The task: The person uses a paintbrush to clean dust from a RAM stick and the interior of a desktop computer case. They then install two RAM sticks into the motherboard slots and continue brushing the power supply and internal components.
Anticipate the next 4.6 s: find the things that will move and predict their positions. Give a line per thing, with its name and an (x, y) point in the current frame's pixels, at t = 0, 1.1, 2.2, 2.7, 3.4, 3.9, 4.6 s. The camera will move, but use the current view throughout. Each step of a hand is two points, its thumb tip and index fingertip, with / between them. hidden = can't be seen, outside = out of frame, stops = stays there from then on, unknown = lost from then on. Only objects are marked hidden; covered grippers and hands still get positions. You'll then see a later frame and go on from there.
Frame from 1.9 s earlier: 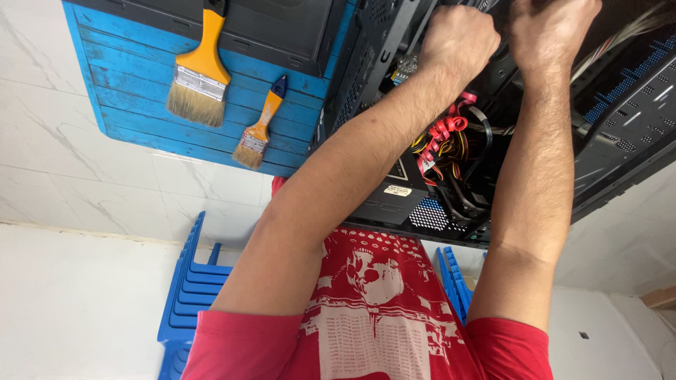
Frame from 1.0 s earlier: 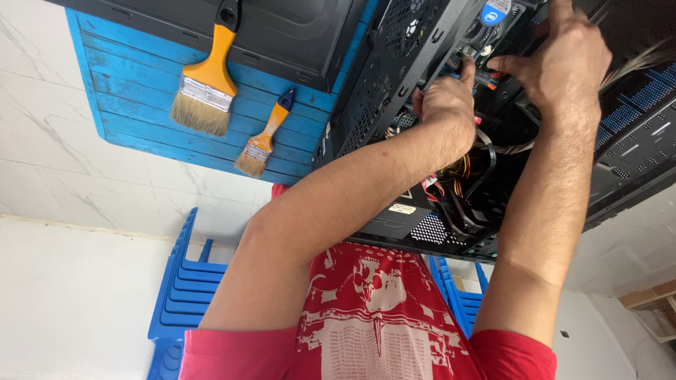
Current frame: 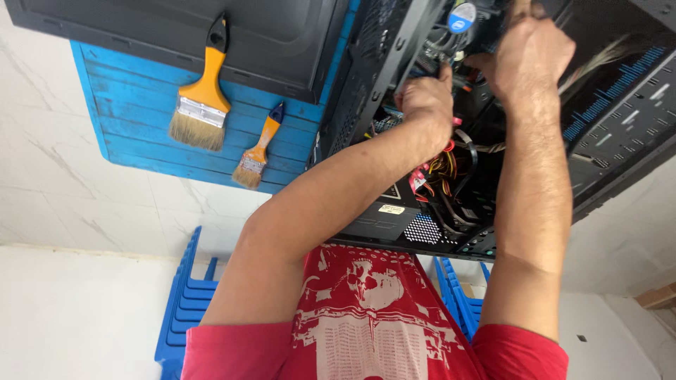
left hand: (423, 118)/(443, 53) (418, 123)/(442, 57) (447, 66)/(448, 38) (451, 56)/(446, 39) (447, 68)/(450, 36) (451, 72)/(447, 52) (474, 63)/(471, 57)
right hand: (473, 65)/outside (471, 66)/outside (461, 81)/(475, 48) (466, 78)/(483, 52) (497, 46)/outside (502, 39)/outside (481, 40)/outside

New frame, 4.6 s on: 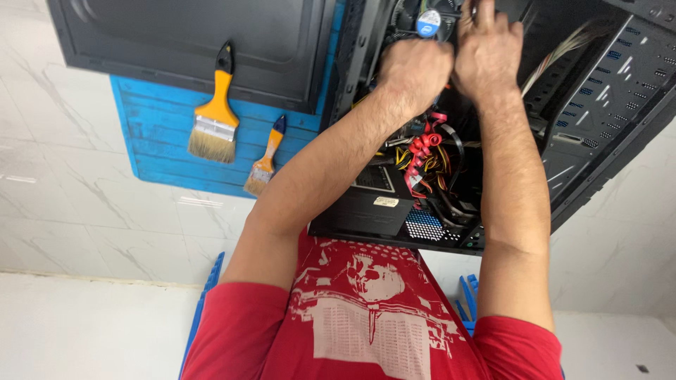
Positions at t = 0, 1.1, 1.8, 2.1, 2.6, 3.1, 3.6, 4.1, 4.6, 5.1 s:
large yellow-handled paintbrush: (218, 109) (397, 228) (546, 116) (512, 54) (530, 56) (534, 35) (514, 64) (542, 33) (511, 61) (545, 42)
left hand: (441, 62)/(438, 58) (382, 250)/(391, 236) (397, 196)/(416, 174) (399, 192)/(414, 169) (401, 196)/(418, 168) (399, 193)/(417, 167) stops
right hand: (451, 48)/(475, 0) (370, 258)/(373, 226) (539, 108)/(562, 90) (504, 48)/(524, 30) (510, 42)/(527, 20) (522, 43)/(540, 24) (505, 50)/(512, 37) (532, 42)/(545, 21) (511, 59)/(518, 46) (528, 42)/(544, 14)

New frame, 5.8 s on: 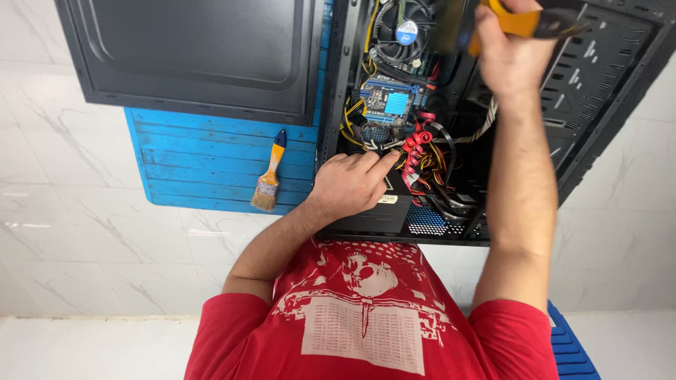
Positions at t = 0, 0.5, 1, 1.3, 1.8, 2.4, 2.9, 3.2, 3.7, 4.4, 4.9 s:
large yellow-handled paintbrush: (494, 21) (474, 55) (487, 64) (460, 87) (392, 105) (389, 135) (418, 126) (409, 132) (378, 136) (431, 125) (396, 144)
left hand: (379, 178)/(394, 153) (379, 177)/(394, 152) (380, 178)/(393, 152) (380, 179)/(395, 155) (327, 154)/(322, 137) (349, 136)/(326, 101) (339, 129)/(330, 101) (338, 128)/(328, 100) (338, 125)/(329, 97) (336, 120)/(330, 92) (333, 116)/(329, 90)
right hand: (479, 25)/(487, 10) (468, 51)/(476, 38) (471, 66)/(487, 44) (440, 81)/(450, 58) (391, 121)/(386, 113) (392, 141)/(388, 126) (401, 121)/(403, 104) (395, 129)/(396, 111) (364, 140)/(368, 117) (422, 124)/(433, 103) (387, 137)/(391, 119)

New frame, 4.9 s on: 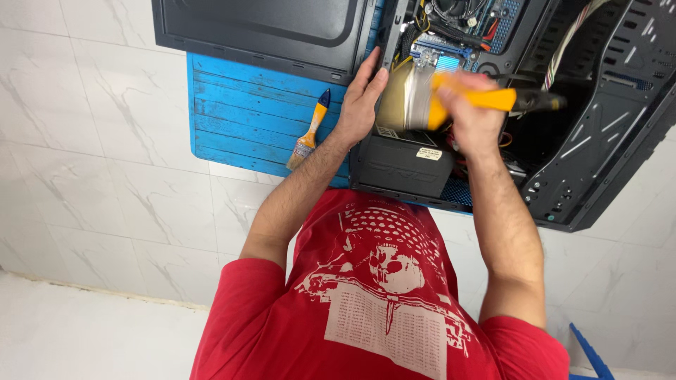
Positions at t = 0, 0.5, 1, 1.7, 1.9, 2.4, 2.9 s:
large yellow-handled paintbrush: (449, 99) (481, 167) (600, 123) (561, 99) (556, 100) (588, 136) (546, 132)
right hand: (441, 91)/(445, 72) (470, 181)/(466, 149) (586, 122)/(611, 105) (559, 93)/(570, 76) (549, 97)/(564, 86) (582, 122)/(587, 112) (548, 131)/(549, 120)

